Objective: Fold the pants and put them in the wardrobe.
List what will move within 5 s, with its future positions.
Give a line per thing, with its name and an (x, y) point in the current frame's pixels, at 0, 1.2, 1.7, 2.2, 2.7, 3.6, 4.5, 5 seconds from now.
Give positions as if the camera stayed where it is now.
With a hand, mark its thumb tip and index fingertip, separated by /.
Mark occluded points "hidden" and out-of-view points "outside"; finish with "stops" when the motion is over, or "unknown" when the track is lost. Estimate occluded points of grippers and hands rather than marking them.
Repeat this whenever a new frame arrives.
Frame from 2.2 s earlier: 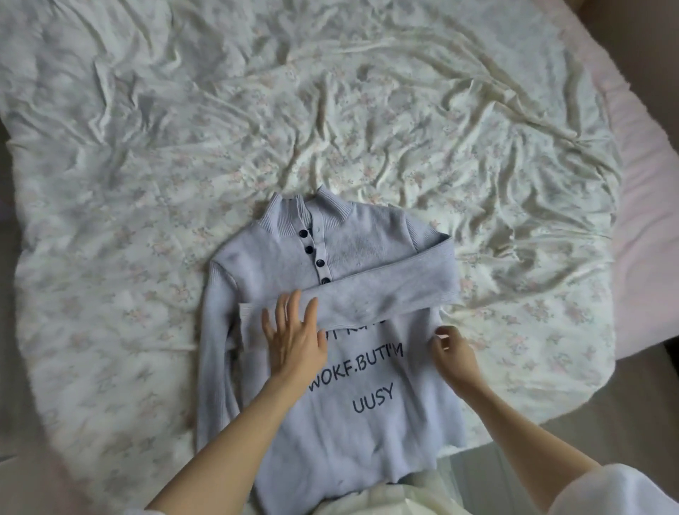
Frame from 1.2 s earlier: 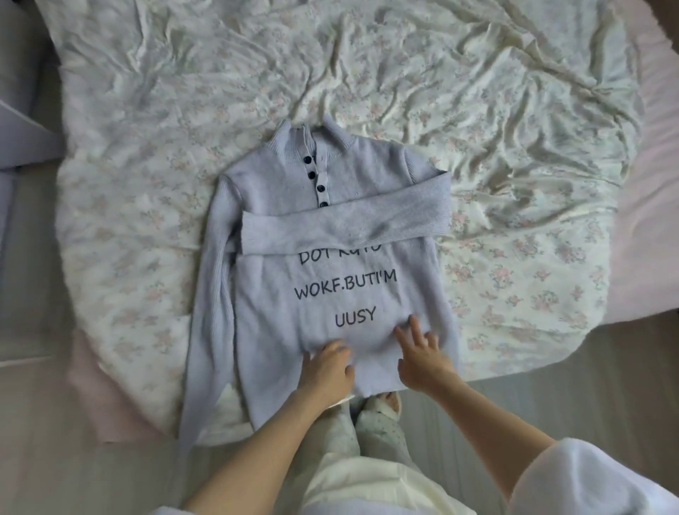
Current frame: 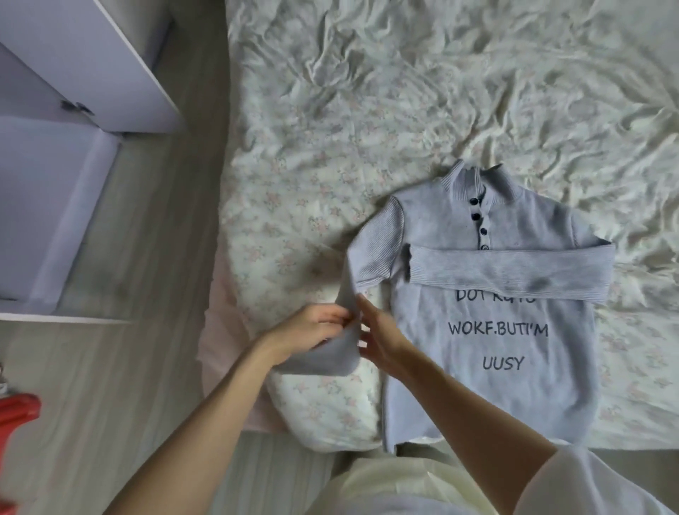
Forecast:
light gray sweater with lettering: (488, 308) (510, 300) (501, 294) (492, 295) (499, 283) (527, 309) (499, 376) (503, 380)
left hand: (341, 328)/(353, 319) (458, 247)/(454, 238) (420, 244)/(415, 210) (402, 242)/(388, 248) (434, 227)/(416, 182) (476, 255)/(471, 246) (450, 448)/(428, 445) (430, 353)/(415, 319)
right hand: (352, 298)/(337, 307) (581, 316)/(594, 317) (617, 258)/(611, 263) (609, 268)/(614, 268) (547, 241)/(564, 199) (568, 260)/(563, 253) (578, 464)/(557, 444) (582, 348)/(564, 313)

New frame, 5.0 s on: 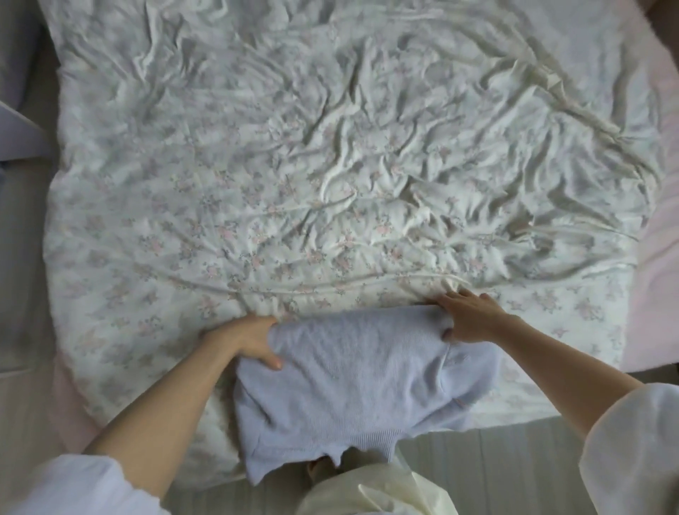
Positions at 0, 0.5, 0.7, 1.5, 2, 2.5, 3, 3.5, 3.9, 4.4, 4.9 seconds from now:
light gray sweater with lettering: (363, 380) (346, 279) (341, 249) (314, 238) (285, 243) (290, 251) (280, 254) (269, 254) stops
left hand: (283, 365)/(278, 328) (261, 238)/(245, 220) (262, 189)/(254, 159) (282, 230)/(294, 238) (235, 221)/(212, 214) (264, 236)/(264, 235) (265, 246)/(256, 243) (215, 241)/(217, 242) (260, 199)/(230, 199) (232, 221)/(232, 226) (239, 238)/(237, 228)
right hand: (440, 332)/(427, 295) (444, 216)/(443, 207) (448, 184)/(462, 159) (343, 222)/(338, 221) (291, 257)/(280, 241) (296, 203)/(301, 196) (262, 187)/(269, 196) (261, 194)/(250, 180) (281, 194)/(268, 184) (293, 226)/(320, 196) (299, 217)/(298, 204)

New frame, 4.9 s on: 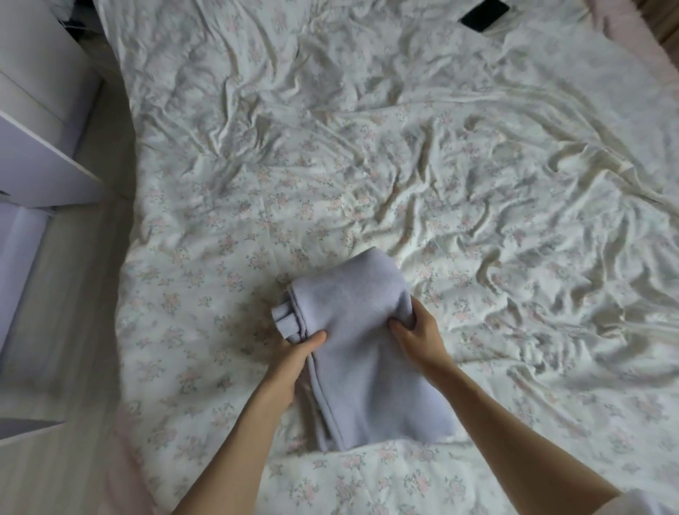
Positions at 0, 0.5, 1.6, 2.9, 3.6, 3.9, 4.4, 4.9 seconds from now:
light gray sweater with lettering: (363, 353) (363, 354) (343, 336) hidden hidden hidden hidden hidden
left hand: (325, 334)/(321, 322) (314, 313)/(280, 284) (302, 335)/(240, 337) unknown
right hand: (391, 317)/(388, 301) (431, 362)/(451, 340) (390, 333)/(410, 331) unknown

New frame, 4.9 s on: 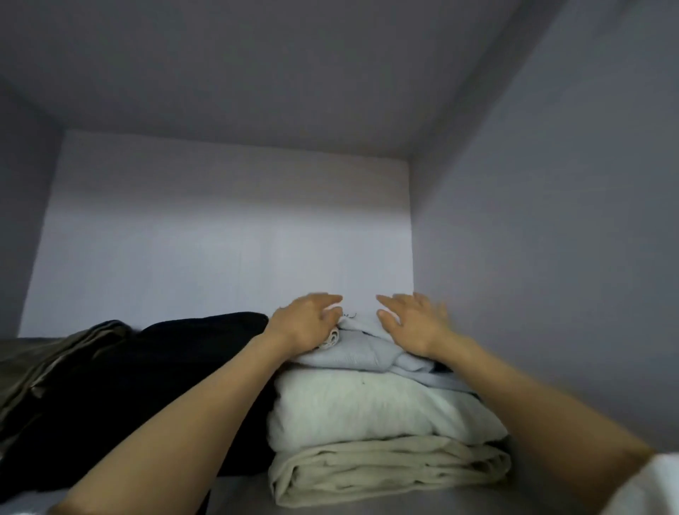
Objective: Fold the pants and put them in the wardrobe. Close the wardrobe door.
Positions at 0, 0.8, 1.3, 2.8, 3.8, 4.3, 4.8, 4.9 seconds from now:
light gray sweater with lettering: (366, 348) (370, 384) (370, 384) hidden hidden hidden hidden hidden
left hand: (336, 305)/(336, 289) outside/(233, 444) unknown
right hand: (383, 309)/(383, 297) outside unknown

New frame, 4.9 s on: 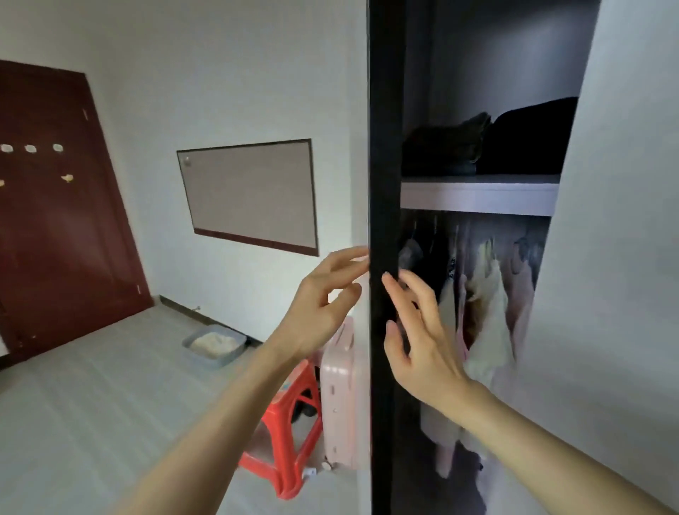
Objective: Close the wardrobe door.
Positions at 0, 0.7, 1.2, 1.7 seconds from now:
wardrobe door with long black handle: (377, 250) (436, 186) (435, 187) (433, 196)
left hand: (359, 282)/(385, 255) (503, 272)/(510, 222) (509, 260)/(518, 214) (506, 269)/(515, 216)
right hand: (385, 318)/(381, 270) (521, 273)/(553, 229) (526, 260)/(559, 215) (542, 275)/(560, 225)

